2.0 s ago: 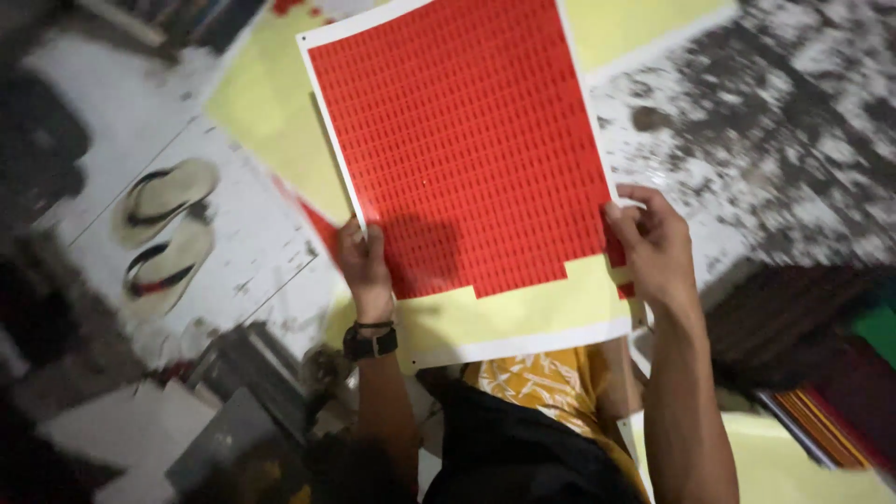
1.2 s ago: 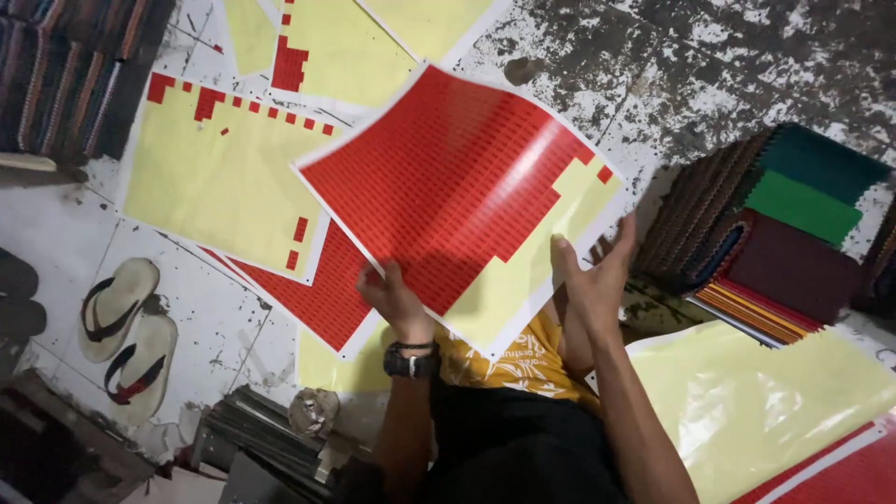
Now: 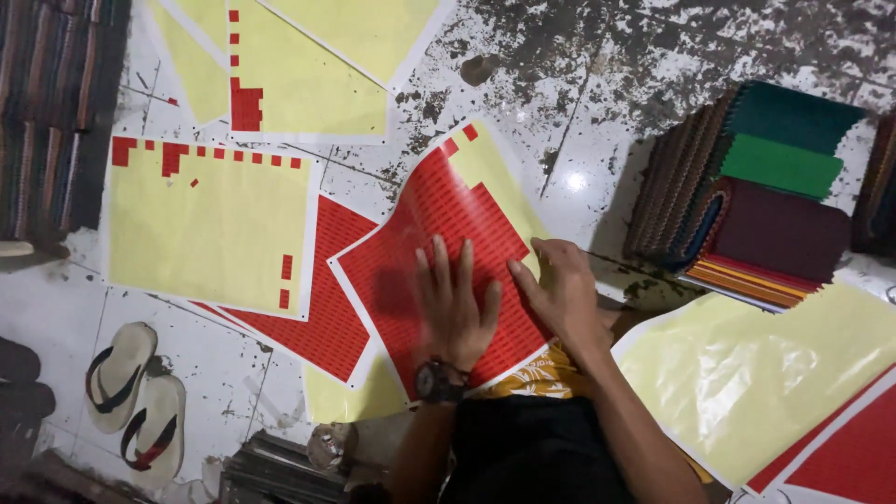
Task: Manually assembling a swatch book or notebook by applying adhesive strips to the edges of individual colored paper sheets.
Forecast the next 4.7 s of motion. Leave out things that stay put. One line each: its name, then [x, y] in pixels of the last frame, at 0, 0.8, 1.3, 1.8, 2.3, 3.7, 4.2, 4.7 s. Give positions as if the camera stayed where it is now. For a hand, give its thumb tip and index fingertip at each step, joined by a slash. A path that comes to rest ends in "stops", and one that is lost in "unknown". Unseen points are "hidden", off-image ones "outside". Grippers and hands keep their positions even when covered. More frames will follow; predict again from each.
left hand: [501, 281]/[472, 240] [523, 289]/[521, 268] [524, 264]/[520, 254] [539, 271]/[521, 235] [515, 254]/[498, 224] [521, 257]/[488, 218] [509, 249]/[475, 220] [466, 231]/[444, 211]
right hand: [512, 266]/[533, 242] [536, 267]/[544, 264] [537, 258]/[552, 244] [545, 275]/[544, 259] [534, 246]/[540, 242] [530, 255]/[537, 244] [522, 250]/[525, 248] [501, 266]/[519, 239]

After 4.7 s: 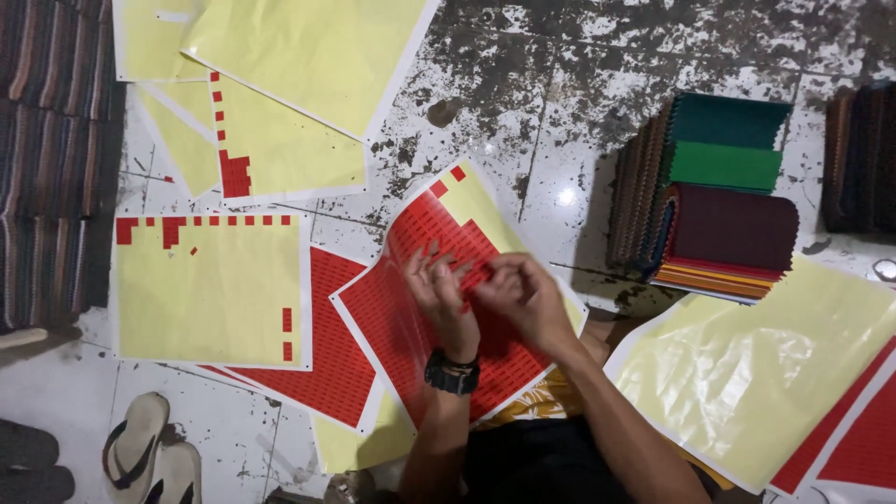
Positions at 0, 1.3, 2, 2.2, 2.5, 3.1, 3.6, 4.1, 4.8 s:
red sticker sheet with yellow backing: [445, 297] [466, 289] stops
multicolored fabric swatch book: [711, 196] [711, 196] [711, 196] [711, 196] [711, 196] [692, 208] [689, 207] [704, 208] [703, 210]
left hand: [443, 265]/[423, 248] [456, 243]/[436, 224] [706, 141]/[741, 145] [758, 116]/[777, 138] [745, 111]/[739, 121] [636, 132]/[649, 124] [656, 120]/[671, 113] [636, 125]/[671, 86] [626, 129]/[659, 103]
right hand: [480, 294]/[495, 267] [482, 309]/[486, 305] [764, 180]/[764, 157] [791, 169]/[786, 160] [759, 162]/[759, 155] [694, 126]/[691, 123] [692, 122]/[697, 95] [698, 183]/[700, 156] [701, 128]/[699, 133]

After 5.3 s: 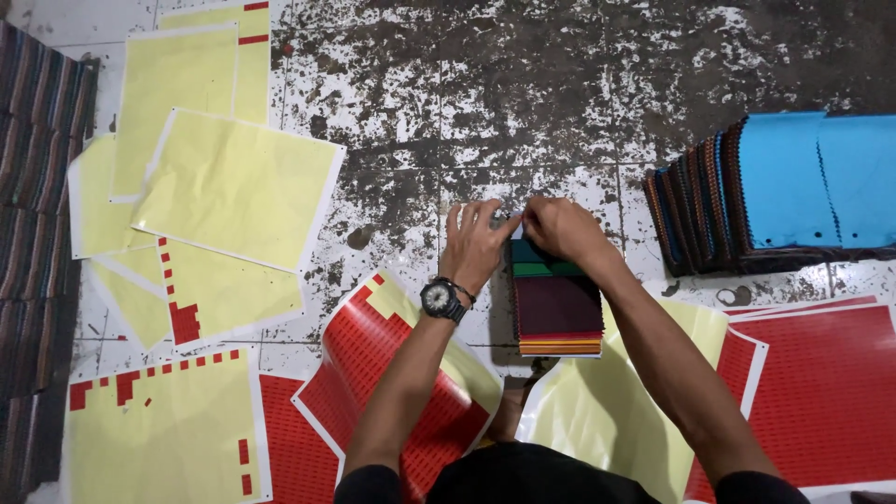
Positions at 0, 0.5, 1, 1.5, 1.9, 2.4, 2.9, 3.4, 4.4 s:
left hand: [496, 223]/[514, 218] [476, 228]/[493, 205] [494, 233]/[510, 210] [485, 236]/[501, 225] [496, 227]/[516, 218] [481, 231]/[500, 213] [498, 224]/[499, 201] [486, 239]/[500, 227] [485, 232]/[499, 217]
right hand: [531, 229]/[534, 221] [532, 215]/[541, 221] [531, 237]/[529, 235] [532, 228]/[531, 228] [531, 228]/[532, 223] [538, 218]/[546, 223] [531, 242]/[527, 241] [531, 230]/[529, 231] [543, 221]/[549, 223]

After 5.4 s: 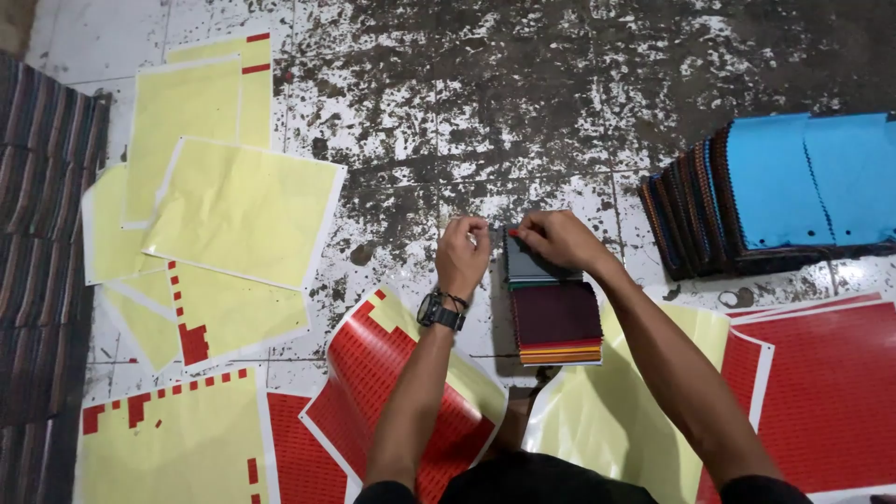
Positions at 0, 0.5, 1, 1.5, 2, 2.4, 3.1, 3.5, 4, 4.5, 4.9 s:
multicolored fabric swatch book: [553, 293] [554, 288] [552, 290] [552, 290] [552, 290] [554, 292] [555, 290] [551, 288] [555, 290] [571, 296] [572, 271]
left hand: [480, 228]/[484, 226] [501, 235]/[513, 230] [483, 244]/[497, 230] [513, 211]/[523, 211] [462, 213]/[465, 204] [486, 233]/[494, 224] [489, 243]/[502, 236] [518, 255]/[524, 250] [524, 273]/[525, 252] [507, 278]/[511, 263] [393, 338]/[380, 322]
right hand: [523, 236]/[522, 241] [526, 234]/[528, 226] [531, 229]/[541, 230] [525, 265]/[520, 265] [527, 241]/[524, 243] [525, 238]/[525, 234] [544, 227]/[550, 231] [553, 282]/[556, 281] [562, 281]/[562, 277] [577, 270]/[571, 254] [430, 328]/[426, 313]

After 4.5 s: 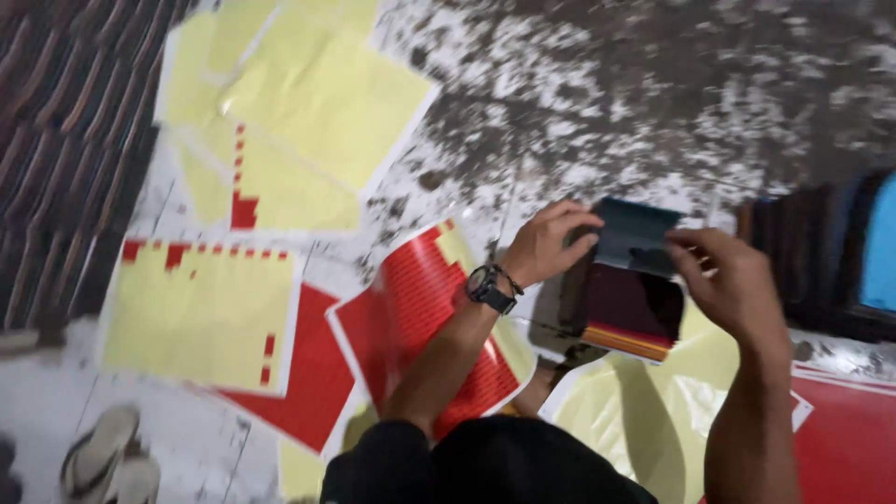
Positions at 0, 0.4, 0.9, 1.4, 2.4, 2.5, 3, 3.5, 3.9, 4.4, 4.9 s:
red sticker sheet with yellow backing: [431, 325] [428, 313] [424, 312] [426, 310] [429, 314] [430, 314] [429, 315] [429, 314] [433, 313] [430, 301] [431, 304]
multicolored fabric swatch book: [630, 280] [636, 249] stops
left hand: [590, 241]/[599, 228] [448, 269]/[439, 249] [468, 284]/[466, 275] [464, 283]/[465, 278] [457, 275]/[457, 279] [456, 277]/[455, 279] [454, 278]/[452, 279] [456, 275]/[438, 272] [440, 272]/[422, 264] [457, 266]/[422, 246] [457, 262]/[422, 239]
right hand: [675, 254]/[674, 235] [485, 270]/[484, 254] [469, 274]/[479, 262] [469, 277]/[478, 268] [470, 274]/[471, 267] [467, 276]/[474, 271] [468, 274]/[471, 270] [464, 274]/[471, 262] [464, 271]/[465, 267] [470, 278]/[460, 263] [475, 280]/[460, 263]

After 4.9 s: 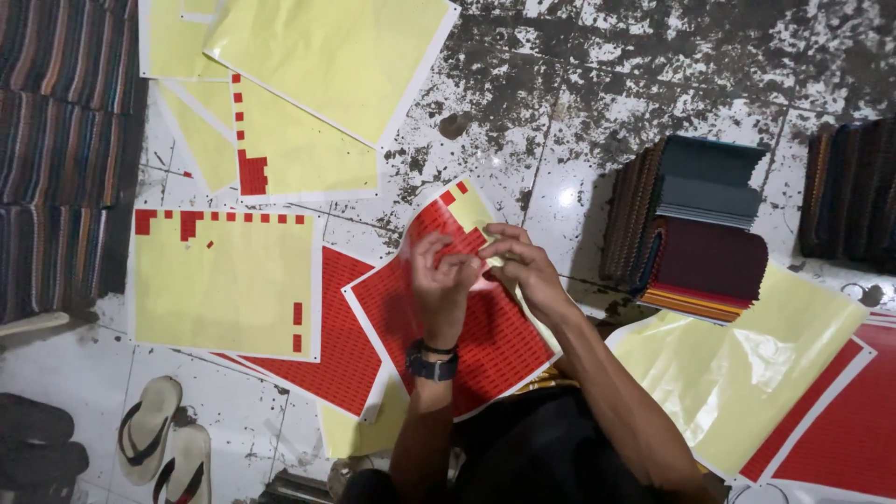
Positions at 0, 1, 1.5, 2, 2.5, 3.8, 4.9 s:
red sticker sheet with yellow backing: [451, 301] [448, 304] [451, 307] [448, 301] [452, 308] [473, 316] [473, 316]
multicolored fabric swatch book: [692, 228] [692, 228] [692, 228] [692, 228] [692, 228] [692, 228] [679, 246]
left hand: [478, 257]/[436, 229] [464, 262]/[428, 241] [447, 252]/[411, 243] [422, 243]/[397, 235] [411, 251]/[389, 243] [700, 162]/[700, 177] [632, 173]/[656, 161]
right hand: [497, 271]/[480, 253] [467, 264]/[475, 260] [460, 253]/[472, 242] [452, 283]/[456, 275] [459, 245]/[468, 236] [731, 200]/[726, 194] [670, 178]/[670, 175]

